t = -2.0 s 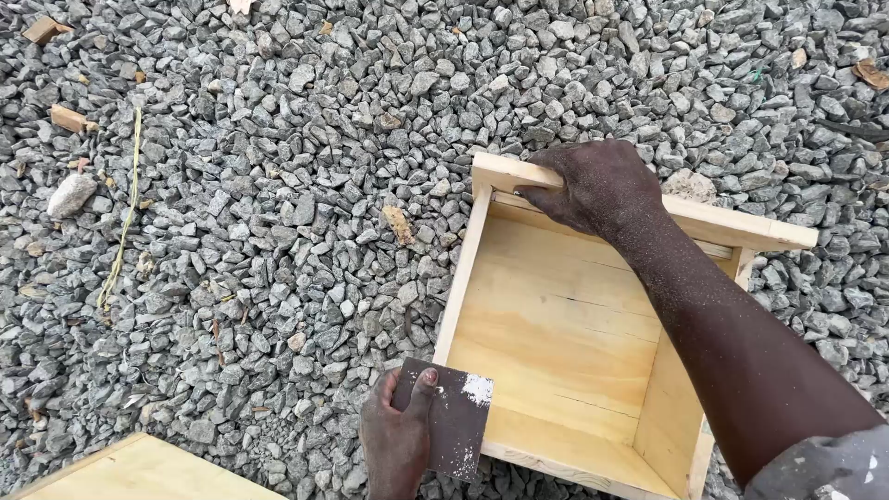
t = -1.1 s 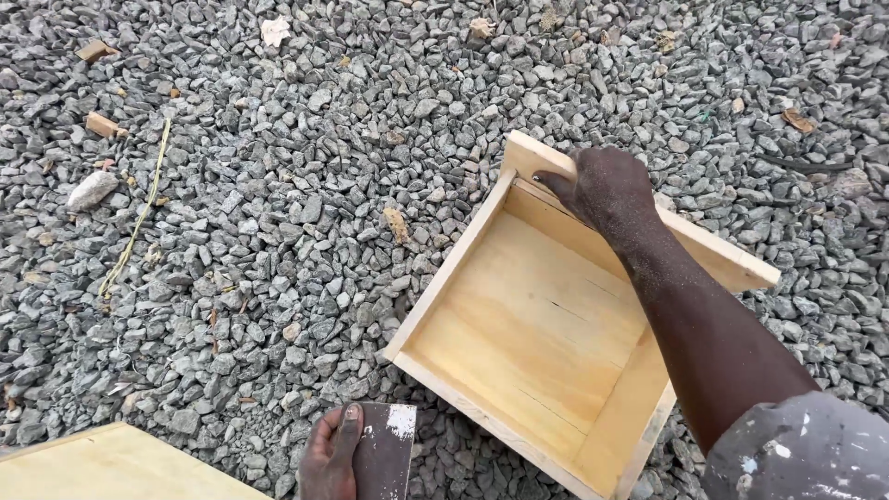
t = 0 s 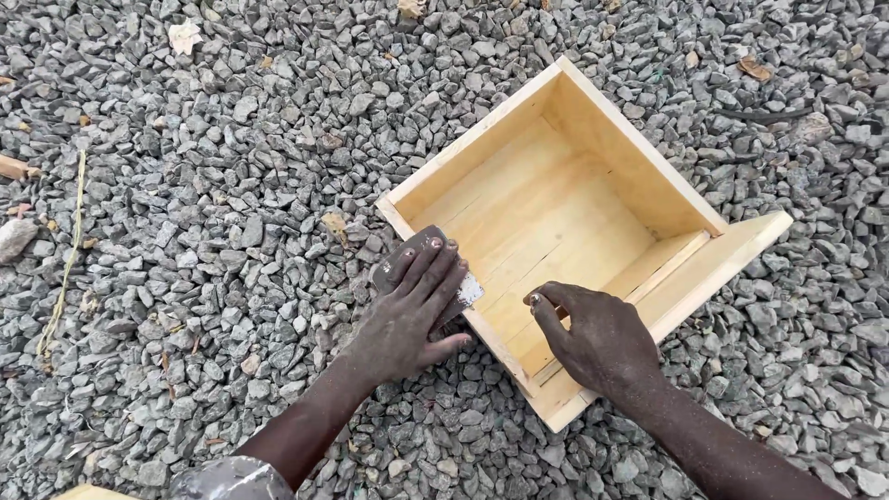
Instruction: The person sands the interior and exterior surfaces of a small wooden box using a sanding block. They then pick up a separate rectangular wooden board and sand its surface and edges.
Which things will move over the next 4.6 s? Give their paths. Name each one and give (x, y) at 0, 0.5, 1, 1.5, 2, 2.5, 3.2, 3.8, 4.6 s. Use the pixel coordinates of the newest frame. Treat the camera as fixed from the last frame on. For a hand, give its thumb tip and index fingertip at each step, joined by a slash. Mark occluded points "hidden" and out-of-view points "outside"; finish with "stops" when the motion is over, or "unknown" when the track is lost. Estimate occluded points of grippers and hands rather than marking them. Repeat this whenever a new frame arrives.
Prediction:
dark paint-flecked sanding pad: (428, 275) (436, 276) (478, 348) (391, 254) (405, 268) (396, 247) (474, 327) (418, 277) (440, 300)
left hand: (474, 340)/(465, 268) (422, 307)/(466, 289) (474, 396)/(524, 350) (389, 279)/(424, 232) (417, 293)/(439, 240) (401, 268)/(438, 242) (473, 361)/(497, 321) (471, 320)/(438, 256) (445, 346)/(478, 292)
right hand: (532, 294)/(531, 306) (540, 295)/(536, 310) (545, 308)/(533, 304) (540, 311)/(538, 314) (539, 311)/(538, 311) (544, 310)/(540, 313) (540, 313)/(535, 316) (543, 313)/(534, 315) (532, 320)/(531, 320)

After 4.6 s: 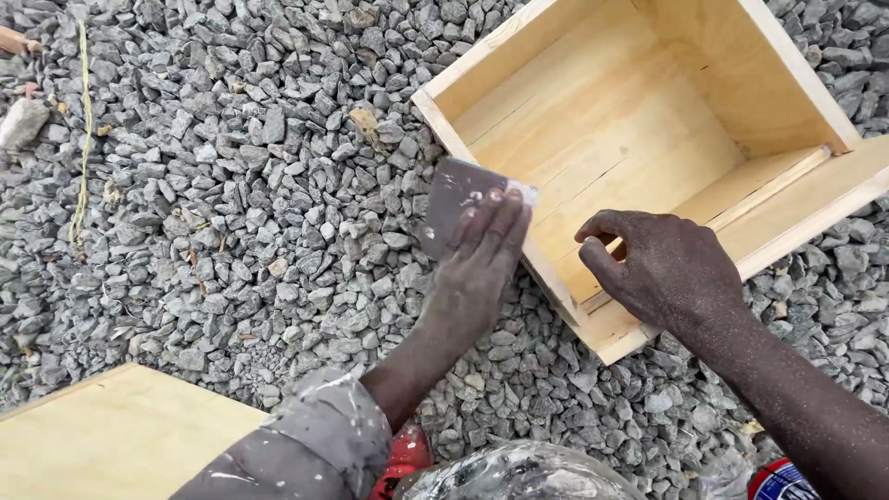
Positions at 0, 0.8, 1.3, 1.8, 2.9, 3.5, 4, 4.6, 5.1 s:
small open wooden box (drawer): (625, 139) (618, 138) (624, 144) (642, 142) (658, 134) (639, 140) (653, 139) (625, 159) (576, 220)
dark paint-flecked sanding pad: (475, 214) (464, 215) (435, 103) (395, 79) (439, 113) (506, 234) (395, 97) (380, 140) (565, 290)
left hand: (477, 265)/(522, 207) (471, 254)/(497, 190) (454, 126)/(433, 76) (408, 122)/(443, 54) (488, 153)/(492, 138) (477, 271)/(550, 260) (399, 143)/(428, 63) (392, 175)/(373, 101) (538, 313)/(583, 259)
right hand: (586, 243)/(582, 243) (584, 246)/(576, 246) (577, 261)/(560, 259) (580, 246)/(561, 239) (633, 209)/(609, 176) (611, 227)/(590, 185) (611, 218)/(591, 182) (690, 264)/(720, 268) (742, 322)/(749, 315)

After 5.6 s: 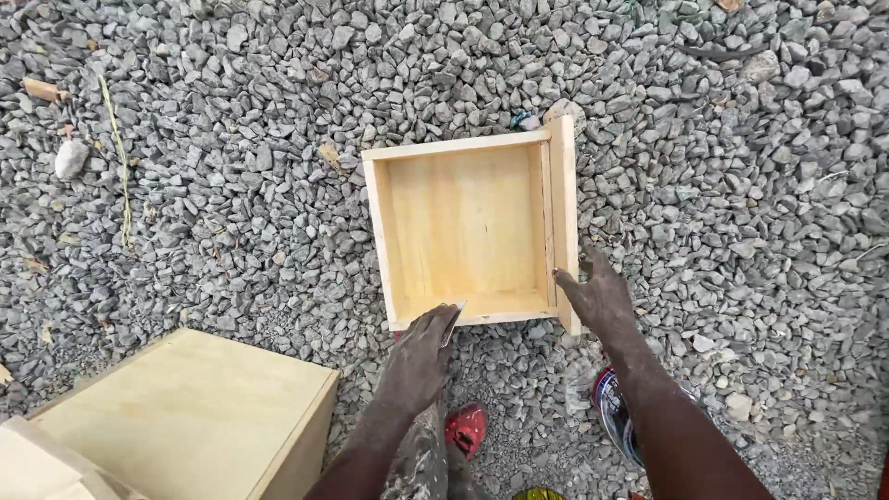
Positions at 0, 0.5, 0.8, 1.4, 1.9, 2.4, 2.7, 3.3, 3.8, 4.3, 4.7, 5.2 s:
small open wooden box (drawer): (469, 231) (473, 225) (474, 223) (477, 229) (477, 229) (483, 232) (479, 229) (485, 224) (488, 230) (485, 238) (509, 251) (472, 220)
dark paint-flecked sanding pad: (451, 324) (483, 316) (427, 313) (510, 291) (475, 310) (509, 303) (501, 302) (443, 293) (437, 300) (457, 319) (497, 292) (472, 307)
left hand: (455, 344)/(453, 303) (502, 329)/(508, 296) (452, 328)/(450, 298) (559, 309)/(536, 278) (500, 298)/(497, 294) (536, 304)/(540, 296) (539, 306)/(540, 301) (472, 279)/(452, 287) (471, 300)/(443, 289) (449, 346)/(465, 299) (492, 326)/(502, 268) (496, 325)/(484, 291)
right hand: (557, 270)/(588, 244) (554, 243)/(562, 243) (554, 241)/(564, 238) (552, 245)/(566, 240) (556, 245)/(569, 235) (554, 251)/(577, 229) (553, 253)/(577, 228) (557, 246)/(571, 227) (506, 321)/(497, 284) (545, 321)/(503, 302) (598, 268)/(584, 262) (579, 233)/(584, 230)

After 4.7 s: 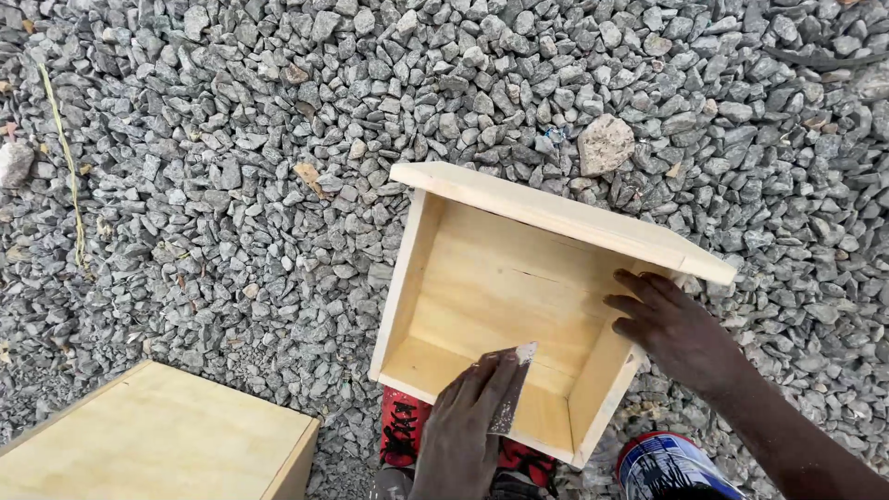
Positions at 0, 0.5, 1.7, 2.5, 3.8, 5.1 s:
small open wooden box (drawer): (521, 306) (477, 275) (463, 275) (458, 280) (468, 281) (498, 322)
dark paint-flecked sanding pad: (503, 389) (471, 382) (501, 363) (430, 375) (426, 383) (454, 440)
left hand: (495, 433)/(511, 358) (501, 411)/(487, 359) (538, 416)/(522, 340) (470, 431)/(456, 350) (433, 406)/(451, 369) (470, 461)/(480, 423)
right hand: (637, 339)/(618, 329) (620, 310)/(622, 293) (596, 324)/(589, 313) (578, 339)/(587, 307) (511, 396)/(485, 351) (600, 391)/(604, 396)

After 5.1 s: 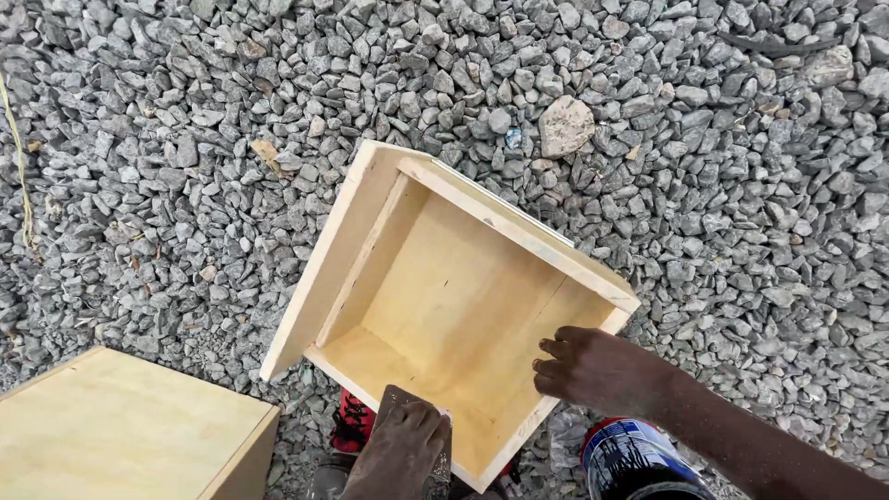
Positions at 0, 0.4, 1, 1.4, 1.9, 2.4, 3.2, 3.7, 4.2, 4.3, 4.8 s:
small open wooden box (drawer): (456, 308) (428, 257) (426, 255) (437, 261) (433, 264) (420, 272) (426, 281) (451, 264) (446, 264) (446, 267) (438, 264)
dark paint-flecked sanding pad: (415, 432) (445, 376) (478, 376) (484, 365) (403, 375) (376, 378) (350, 396) (364, 374) (387, 350) (391, 353) (391, 361)
left hand: (431, 454)/(442, 415) (458, 391)/(466, 353) (514, 440)/(515, 359) (517, 415)/(515, 347) (454, 428)/(435, 353) (404, 430)/(399, 351) (414, 411)/(394, 361) (322, 290)/(292, 277) (312, 297)/(311, 278) stops
right hand: (558, 377)/(560, 382) (563, 249)/(588, 206) (548, 304)/(554, 294) (554, 304)/(559, 298) (551, 306)/(557, 302) (451, 410)/(446, 359) (398, 426)/(395, 364) (334, 428)/(364, 345) (364, 343)/(366, 331) (370, 357)/(369, 340) (363, 375)/(357, 355)

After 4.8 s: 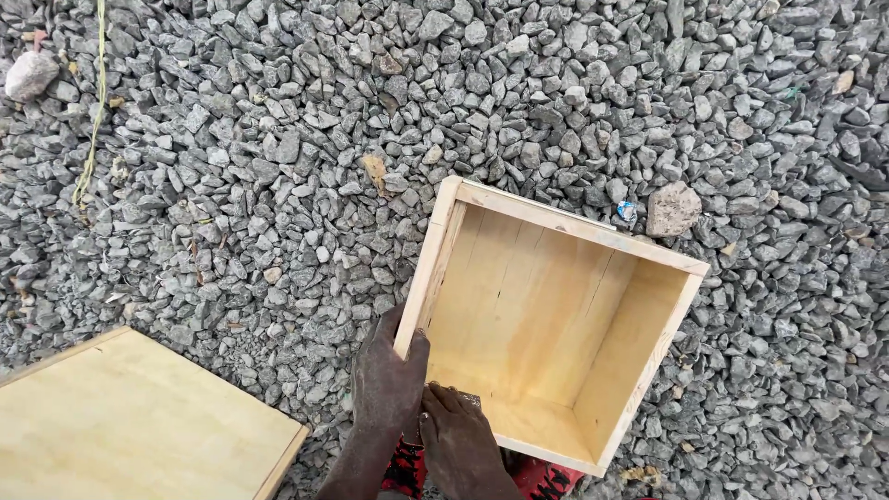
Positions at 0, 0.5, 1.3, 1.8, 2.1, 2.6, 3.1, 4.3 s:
small open wooden box (drawer): (546, 322) (550, 329) (544, 332) (490, 314) (498, 324) (493, 338) (482, 338) (479, 334)
dark paint-flecked sanding pad: (453, 404) (463, 394) (565, 397) (522, 416) (514, 427) (410, 398) (403, 387) (497, 399)
left hand: (418, 333)/(409, 307) (421, 340)/(414, 312) (423, 390)/(421, 363) (517, 446)/(518, 448) (524, 494)/(519, 471) (436, 403)/(430, 374) (420, 386)/(418, 370) (544, 406)/(534, 393)
right hand: (424, 415)/(415, 389) (431, 398)/(435, 393) (566, 408)/(557, 372) (530, 446)/(513, 394) (493, 458)/(498, 405) (579, 410)/(570, 394) (572, 405)/(559, 396) (570, 401)/(563, 395)

